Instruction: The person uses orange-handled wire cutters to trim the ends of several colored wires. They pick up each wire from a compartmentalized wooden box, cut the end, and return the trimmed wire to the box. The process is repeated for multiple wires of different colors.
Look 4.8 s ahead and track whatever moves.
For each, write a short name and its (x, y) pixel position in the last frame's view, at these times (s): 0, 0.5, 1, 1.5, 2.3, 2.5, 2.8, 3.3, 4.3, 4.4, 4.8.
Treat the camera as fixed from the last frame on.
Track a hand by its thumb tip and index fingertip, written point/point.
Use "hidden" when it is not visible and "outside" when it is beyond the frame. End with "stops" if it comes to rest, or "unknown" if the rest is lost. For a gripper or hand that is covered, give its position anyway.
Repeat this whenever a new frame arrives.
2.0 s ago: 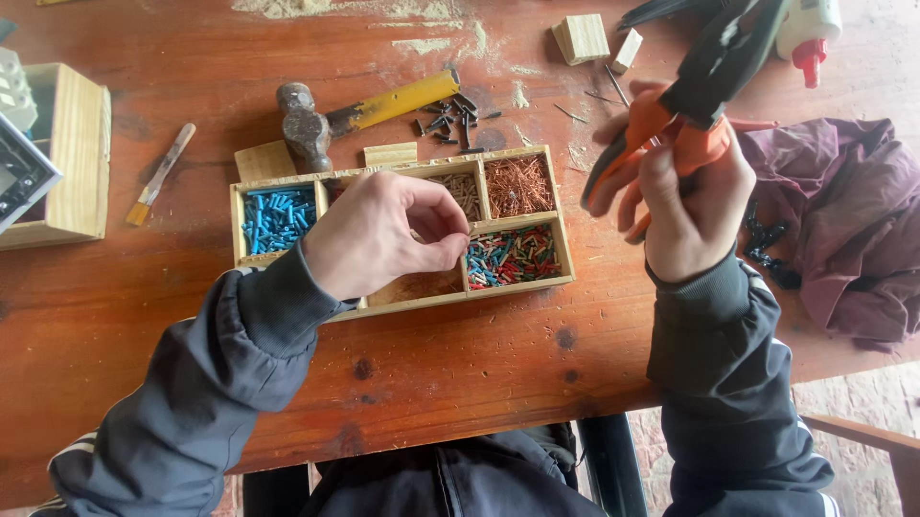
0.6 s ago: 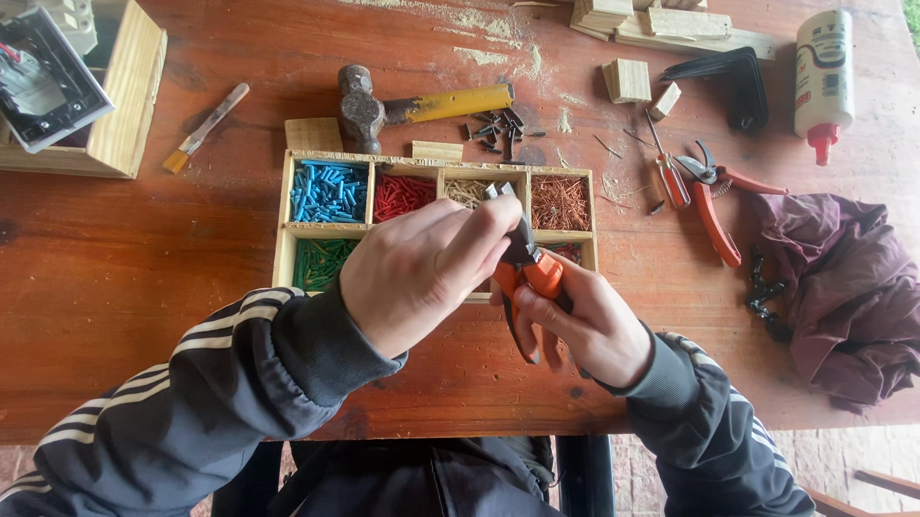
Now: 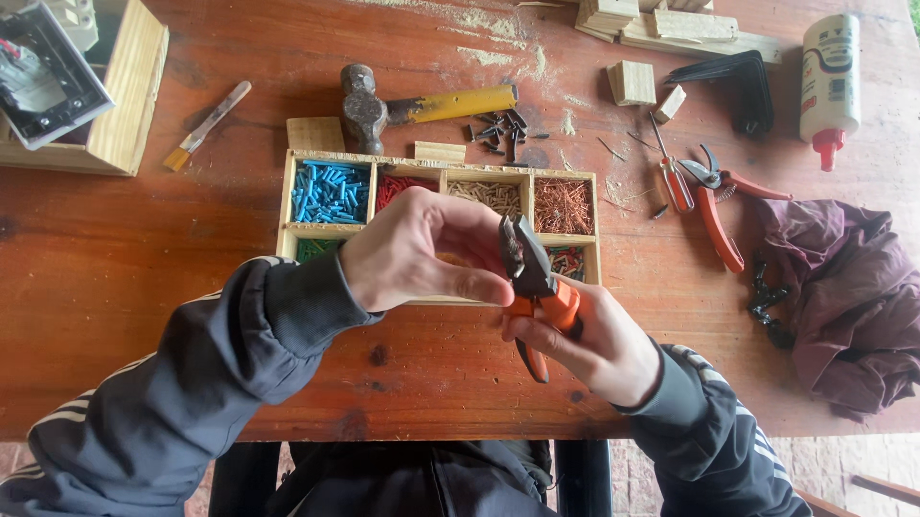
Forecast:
orange-handled combination pliers: (538, 292) (523, 302) (517, 308) (513, 306) (532, 293) (552, 286) (561, 287) (555, 327) (553, 278) (553, 277) (606, 237)
short white wire piece: (515, 267) (507, 265) hidden hidden (524, 249) (550, 235) (560, 232) hidden hidden hidden (467, 213)
left hand: (517, 320)/(530, 265) (519, 302)/(524, 265) (515, 311)/(521, 281) (511, 287)/(510, 275) (460, 220)/(460, 209) (438, 182)/(449, 180) (449, 186)/(470, 183) (441, 188)/(444, 187) (500, 263)/(480, 273) (490, 255)/(477, 264) (458, 210)/(447, 214)
right hand: (510, 317)/(509, 329) (494, 346)/(483, 357) (476, 336)/(484, 359) (480, 341)/(475, 352) (502, 321)/(510, 333) (516, 311)/(514, 333) (524, 313)/(518, 333) (521, 344)/(529, 357) (588, 305)/(557, 220) (585, 297)/(565, 230) (605, 265)/(631, 222)

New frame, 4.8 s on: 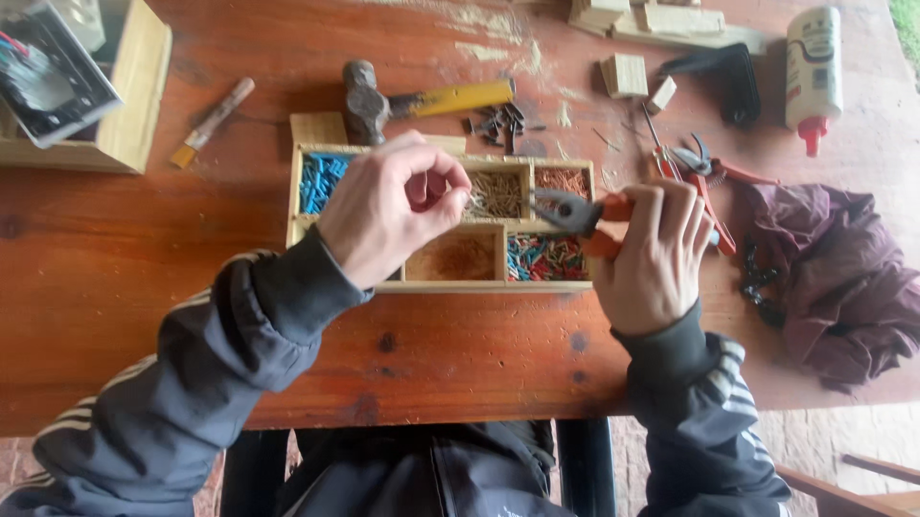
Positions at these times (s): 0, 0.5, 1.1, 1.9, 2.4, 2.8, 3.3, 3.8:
orange-handled combination pliers: (604, 221) (620, 202) (633, 200) (637, 199) (620, 214) (608, 226) stops
short pale wire piece: hidden hidden hidden hidden (511, 237) (455, 213) hidden hidden
left hand: (463, 195)/(452, 199) (469, 174)/(477, 174) (530, 250)/(539, 248) (525, 236)/(534, 244) (508, 237)/(507, 232) (456, 219)/(452, 214) (446, 213)/(455, 208) (472, 178)/(466, 177)
right hand: (603, 248)/(628, 205) (617, 220)/(637, 200) (630, 229)/(647, 191) (626, 220)/(644, 191) (607, 230)/(625, 195) (602, 224)/(614, 203) stops

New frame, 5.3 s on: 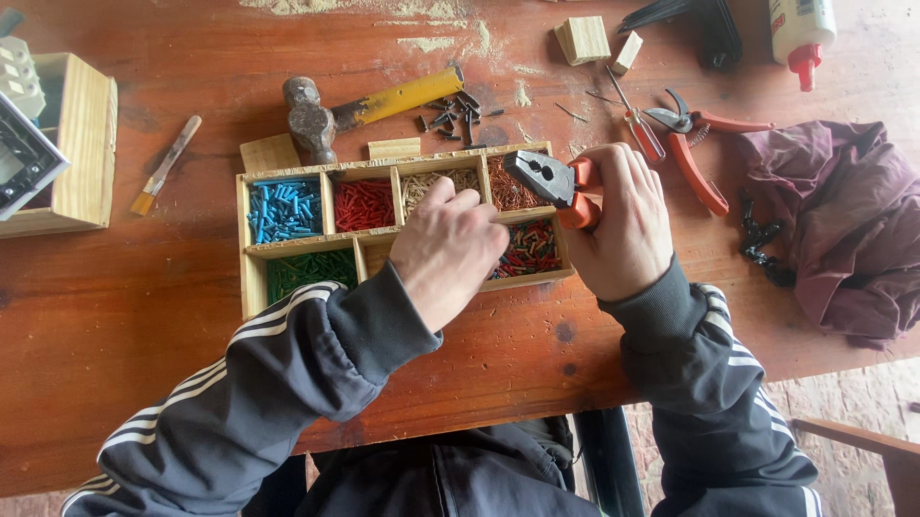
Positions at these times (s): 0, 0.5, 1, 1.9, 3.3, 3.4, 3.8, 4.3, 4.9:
orange-handled combination pliers: (575, 191) (575, 188) (597, 210) (465, 283) (462, 284) (461, 285) (445, 277) (437, 279) (449, 302)
short blue wire piece: hidden hidden (489, 233) (384, 210) hidden hidden hidden hidden hidden
left hand: (482, 242)/(485, 247) (485, 241)/(491, 250) (476, 237)/(478, 231) (371, 226)/(370, 214) (430, 260)/(437, 256) (431, 258)/(427, 254) (396, 247)/(376, 251) (384, 246)/(367, 256) (395, 266)/(379, 272)
right hand: (570, 198)/(580, 178) (571, 200)/(581, 179) (589, 213)/(572, 158) (462, 314)/(422, 301) (431, 305)/(455, 328) (431, 311)/(451, 333) (457, 319)/(476, 319) (441, 332)/(444, 343) (438, 345)/(440, 351)

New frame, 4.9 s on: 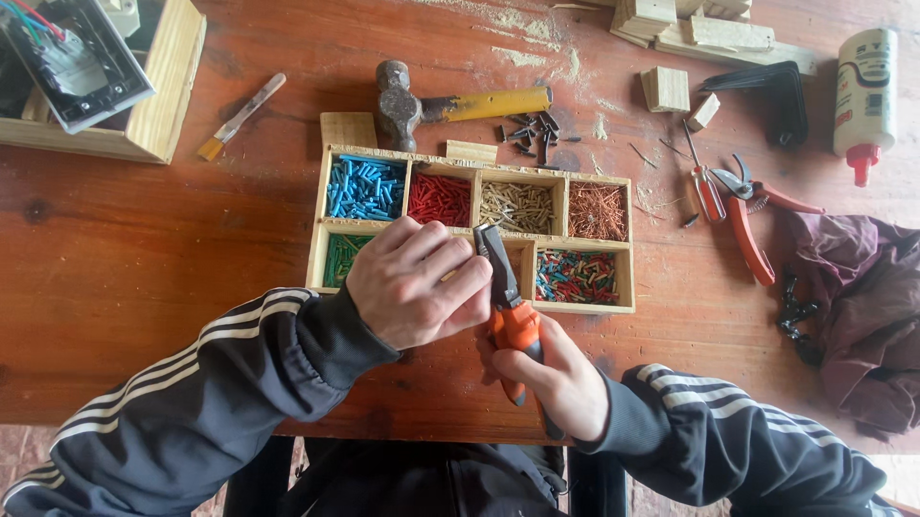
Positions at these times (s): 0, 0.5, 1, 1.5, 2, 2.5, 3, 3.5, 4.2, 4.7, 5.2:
orange-handled combination pliers: (513, 317) (521, 310) (521, 313) (545, 301) (520, 330) (526, 321) (530, 308) (632, 229) (680, 169) (657, 172) (656, 173)
left hand: (486, 273)/(466, 275) (482, 270)/(464, 277) (468, 277)/(447, 289) (373, 170)/(349, 180) (432, 241)/(435, 224) (476, 322)/(478, 307) (474, 285)/(474, 289) (376, 160)/(374, 164) (475, 254)/(471, 246) (580, 256)/(568, 273) (589, 256)/(583, 277)
right hand: (495, 358)/(494, 363) (510, 347)/(513, 353) (518, 354)/(518, 352) (539, 333)/(535, 337) (527, 369)/(535, 341) (525, 340)/(543, 315) (544, 332)/(543, 293) (638, 248)/(636, 224) (671, 194)/(685, 163) (654, 204)/(664, 173) (653, 203)/(665, 172)

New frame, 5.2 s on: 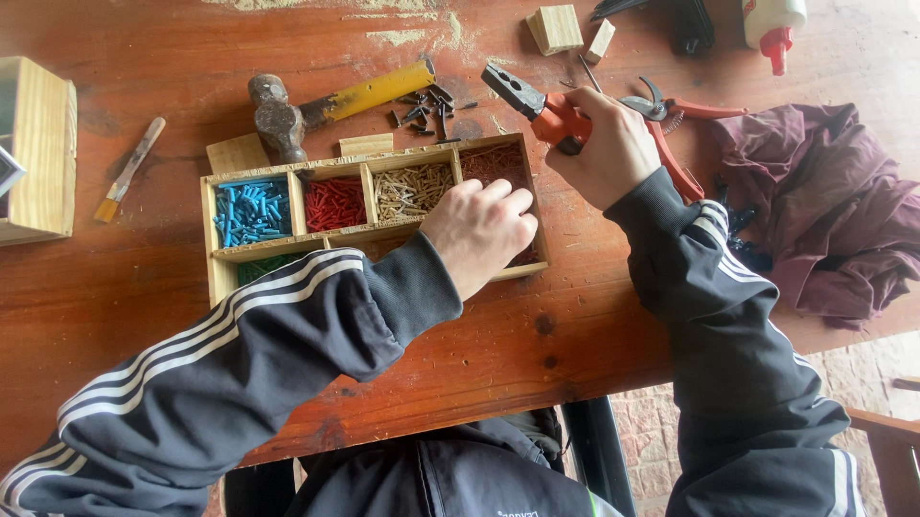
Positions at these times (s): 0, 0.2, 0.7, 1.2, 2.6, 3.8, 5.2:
orange-handled combination pliers: (553, 116) (556, 116) (555, 118) (557, 118) (490, 208) (472, 239) (460, 242)
short red wire piece: hidden hidden (496, 229) hidden (427, 172) hidden (291, 204)
left hand: (505, 217)/(504, 241) (510, 219)/(510, 236) (491, 225)/(487, 222) (488, 236)/(488, 233) (413, 196)/(407, 184) (413, 201)/(446, 186) (280, 203)/(271, 206)
right hand: (559, 148)/(562, 113) (559, 149)/(564, 113) (559, 149)/(561, 114) (561, 149)/(566, 117) (494, 244)/(450, 237) (464, 270)/(461, 283) (473, 269)/(450, 210)

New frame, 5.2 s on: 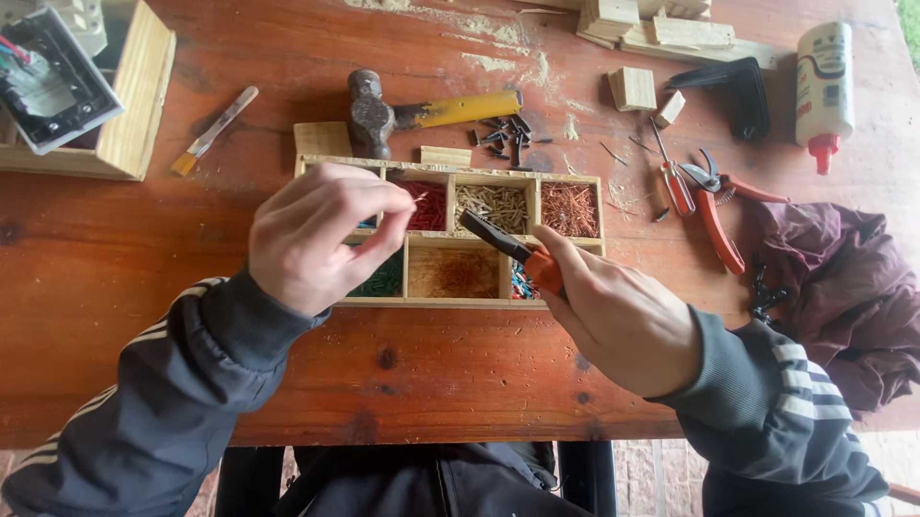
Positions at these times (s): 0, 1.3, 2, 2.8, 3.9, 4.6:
orange-handled combination pliers: (539, 266) (521, 272) (518, 272) (526, 262) (533, 268) (545, 258)
short red wire piece: (418, 200) (442, 236) (446, 240) (449, 246) hidden hidden
left hand: (406, 197)/(403, 199) (433, 244)/(436, 244) (441, 250)/(442, 249) (444, 253)/(443, 250) (447, 256)/(493, 247) (448, 245)/(455, 226)
right hand: (548, 294)/(534, 234) (522, 298)/(491, 251) (518, 298)/(512, 292) (522, 290)/(540, 292) (538, 299)/(517, 233) (547, 291)/(523, 232)

